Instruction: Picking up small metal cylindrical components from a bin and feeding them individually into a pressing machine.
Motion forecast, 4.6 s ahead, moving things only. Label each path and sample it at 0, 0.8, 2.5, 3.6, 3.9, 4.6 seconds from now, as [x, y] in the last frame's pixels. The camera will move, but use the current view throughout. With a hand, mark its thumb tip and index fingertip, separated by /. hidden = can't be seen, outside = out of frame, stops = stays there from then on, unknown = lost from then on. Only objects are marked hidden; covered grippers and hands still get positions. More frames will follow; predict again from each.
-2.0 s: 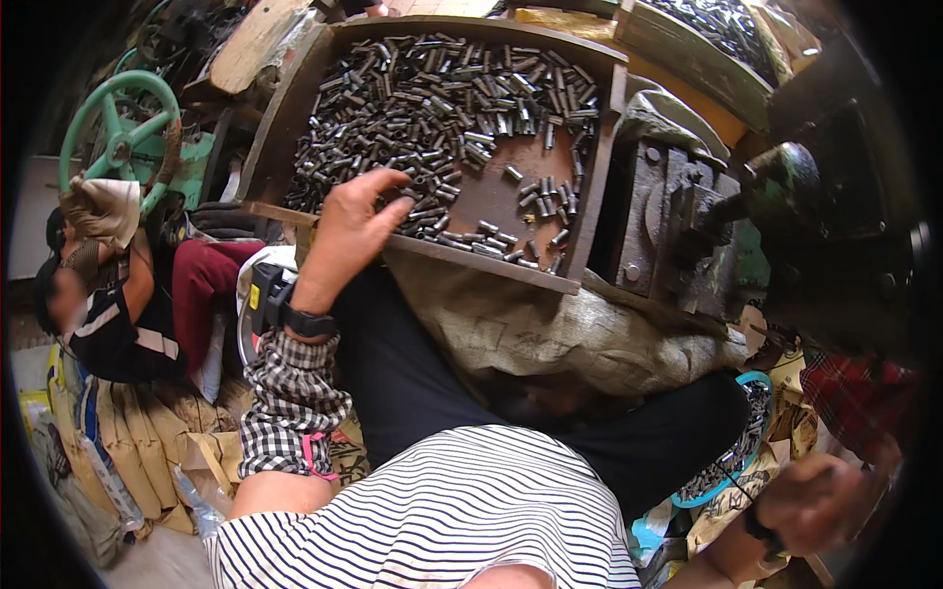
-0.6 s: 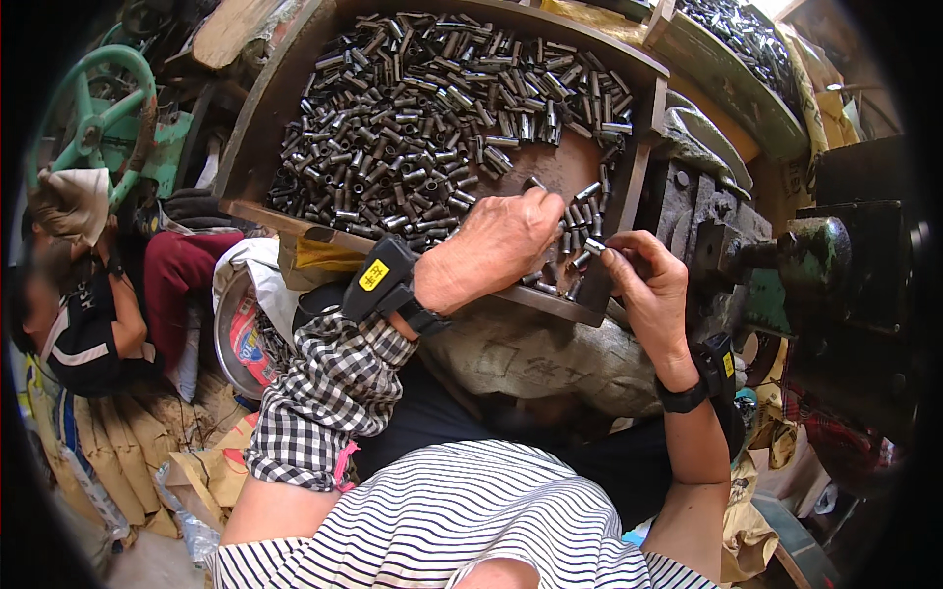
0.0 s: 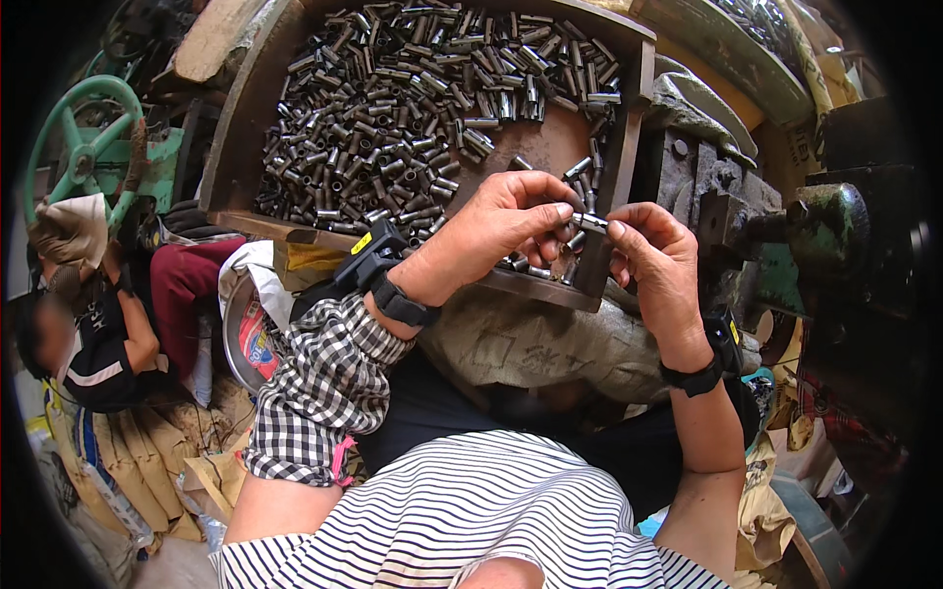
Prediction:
small metal sleeve: [591, 222] [583, 297] hidden hidden hidden hidden
small metal sleeve: hidden hidden [590, 229] [588, 235] [585, 252] hidden
left hand: [569, 209]/[578, 209] [586, 305]/[612, 268] [562, 216]/[552, 217] [581, 229]/[581, 202] [571, 257]/[607, 216] [520, 232]/[528, 219]
right hand: [617, 224]/[612, 222] [595, 281]/[579, 232] [607, 235]/[600, 225] [607, 230]/[611, 223] [605, 240]/[605, 225] [588, 149]/[589, 144]

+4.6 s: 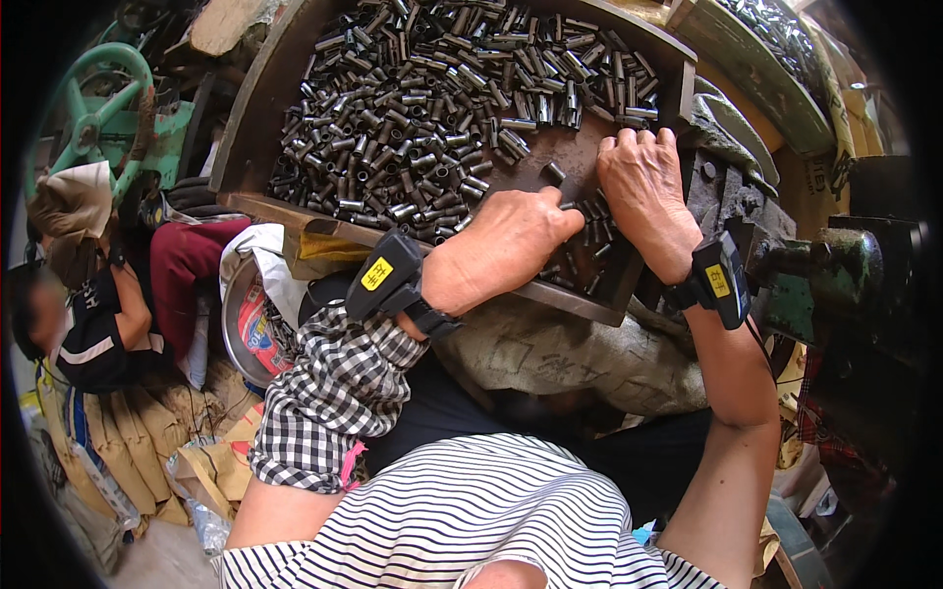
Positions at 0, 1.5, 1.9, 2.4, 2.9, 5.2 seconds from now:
small metal sleeve: hidden [583, 199] [581, 198] [590, 212] [590, 230] hidden
small metal sleeve: hidden [630, 246] [632, 241] [636, 242] [624, 264] [716, 234]
left hand: [547, 239]/[557, 227] [602, 220]/[612, 215] [606, 219]/[618, 216] [621, 232]/[624, 226] [625, 270]/[622, 255] [723, 237]/[720, 231]
right hand: [619, 162]/[621, 157] [654, 253]/[656, 244] [656, 250]/[657, 241] [664, 245]/[662, 239] [649, 263]/[650, 250] unknown

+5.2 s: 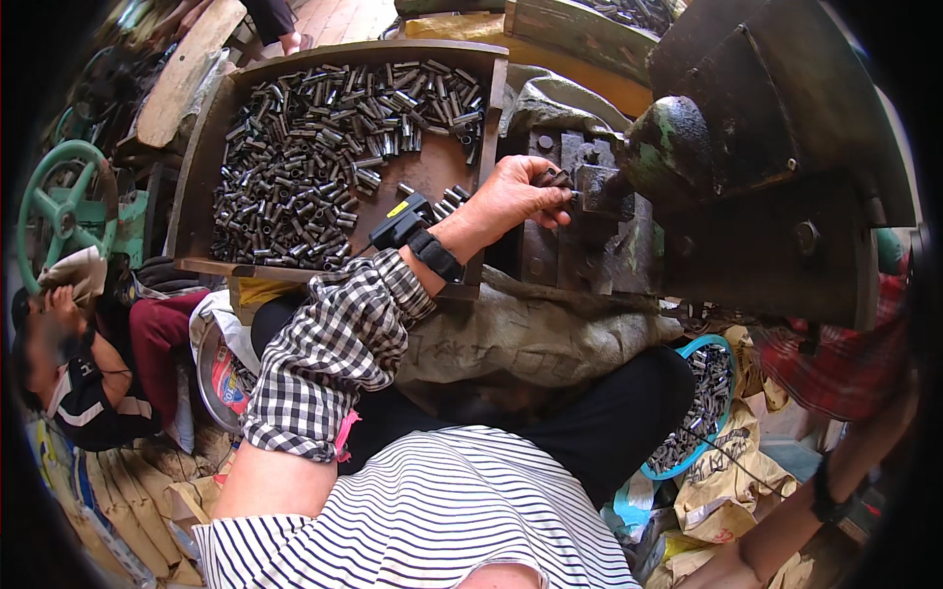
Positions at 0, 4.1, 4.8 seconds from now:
left hand: [572, 195]/[572, 191] outside/[456, 579] [312, 190]/[300, 172]

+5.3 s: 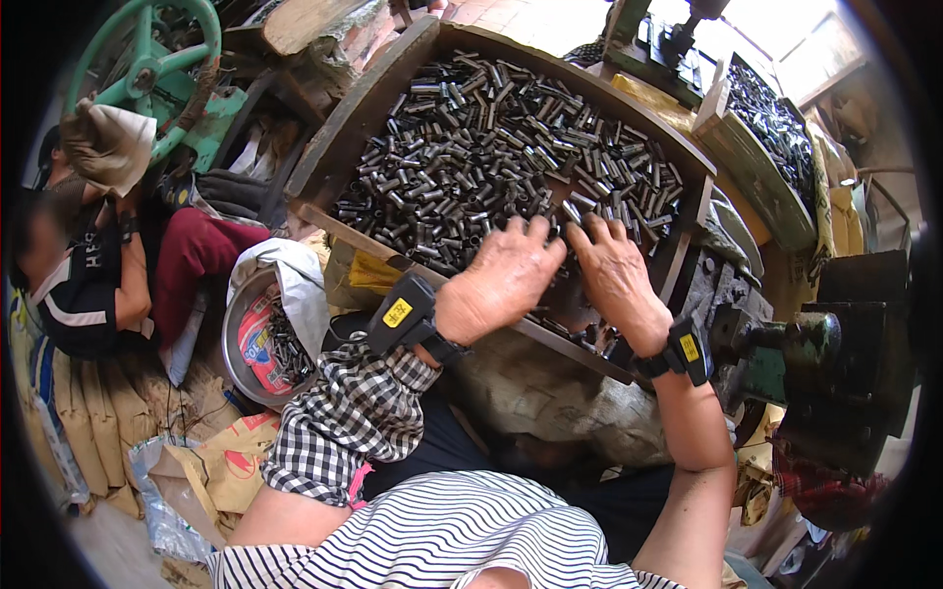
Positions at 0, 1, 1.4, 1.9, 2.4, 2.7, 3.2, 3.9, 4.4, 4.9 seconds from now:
small metal sleeve: hidden [625, 320] [631, 315] [646, 311] [630, 316] [628, 317] [636, 337] [623, 369] hidden hidden
left hand: [540, 270]/[546, 251] [579, 296]/[579, 283] [614, 314]/[618, 307] [617, 294]/[622, 293] [623, 297]/[626, 299] [624, 297]/[623, 303] [635, 313]/[633, 320] [630, 355]/[626, 351] [610, 311]/[619, 294] [588, 294]/[597, 277]
right hand: [593, 259]/[577, 227] [640, 327]/[639, 316] [650, 319]/[640, 317] [661, 317]/[652, 321] [649, 320]/[636, 327] [646, 324]/[633, 329] [652, 331]/[642, 345] [635, 362]/[623, 370] [641, 304]/[633, 318] [636, 282]/[643, 278]

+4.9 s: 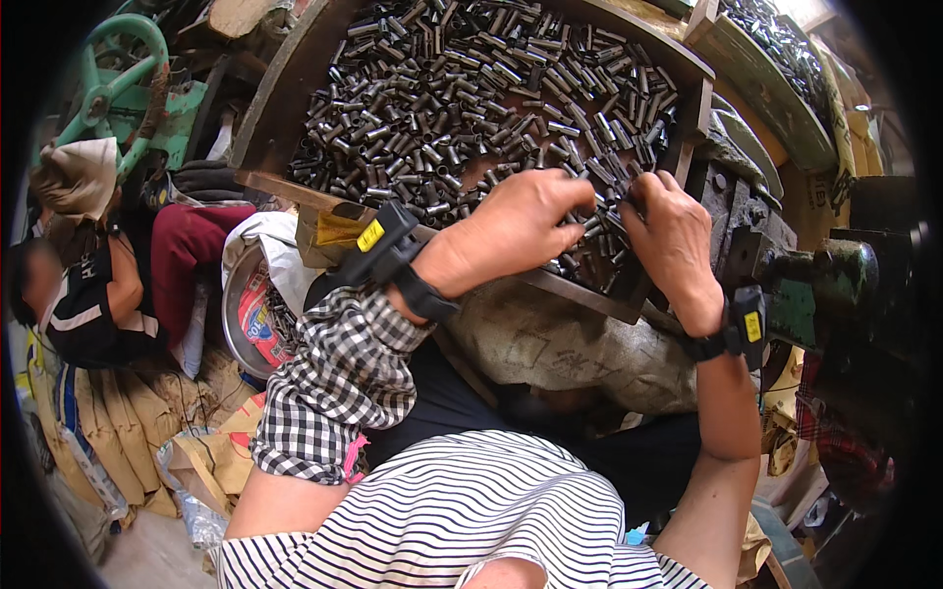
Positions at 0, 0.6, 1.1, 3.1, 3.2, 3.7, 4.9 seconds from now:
small metal sleeve: hidden hidden hidden hidden [557, 161] hidden [606, 193]
small metal sleeve: hidden [644, 244] [638, 237] [625, 230] [572, 165] hidden [618, 201]
left hand: [578, 222]/[587, 202] [575, 218]/[567, 209] [568, 208]/[560, 204] [611, 253]/[629, 226] [577, 179]/[588, 173] [569, 208]/[572, 202] [618, 221]/[622, 211]
right hand: [636, 206]/[645, 200] [640, 257]/[661, 256] [646, 252]/[656, 246] [640, 245]/[645, 239] [645, 230]/[646, 221] [630, 249]/[644, 237] [666, 247]/[662, 239]

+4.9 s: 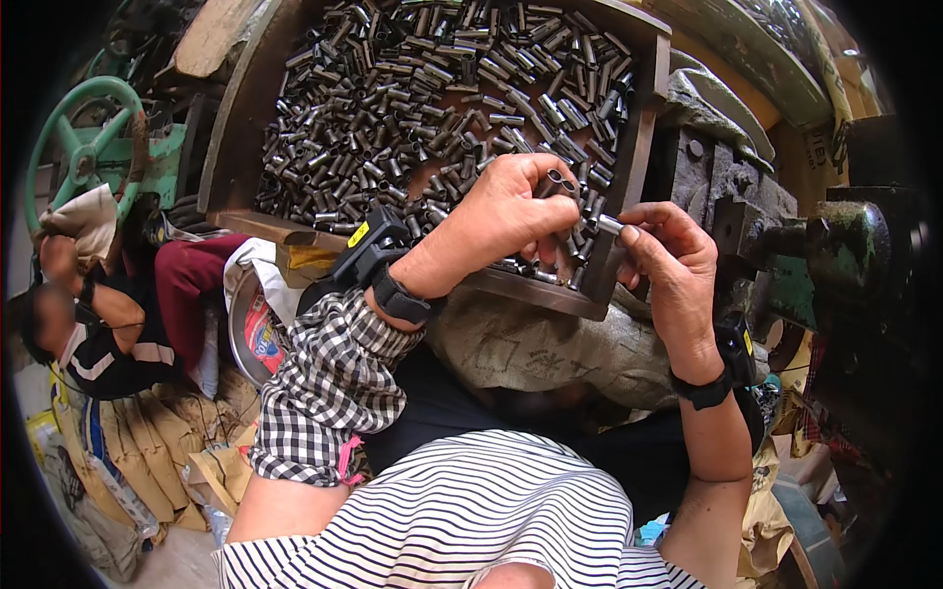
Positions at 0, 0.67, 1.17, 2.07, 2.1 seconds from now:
small metal sleeve: [553, 180] [551, 182] [553, 189] [559, 212] [561, 216]
small metal sleeve: [610, 225] [598, 232] [631, 221] [612, 243] [612, 248]
left hand: [569, 209]/[574, 197] [579, 204]/[590, 201] [583, 209]/[591, 205] [603, 232]/[596, 235] [601, 241]/[593, 241]
right hand: [627, 231]/[623, 222] [613, 249]/[616, 226] [641, 216]/[636, 201] [636, 234]/[626, 236] [632, 237]/[624, 239]

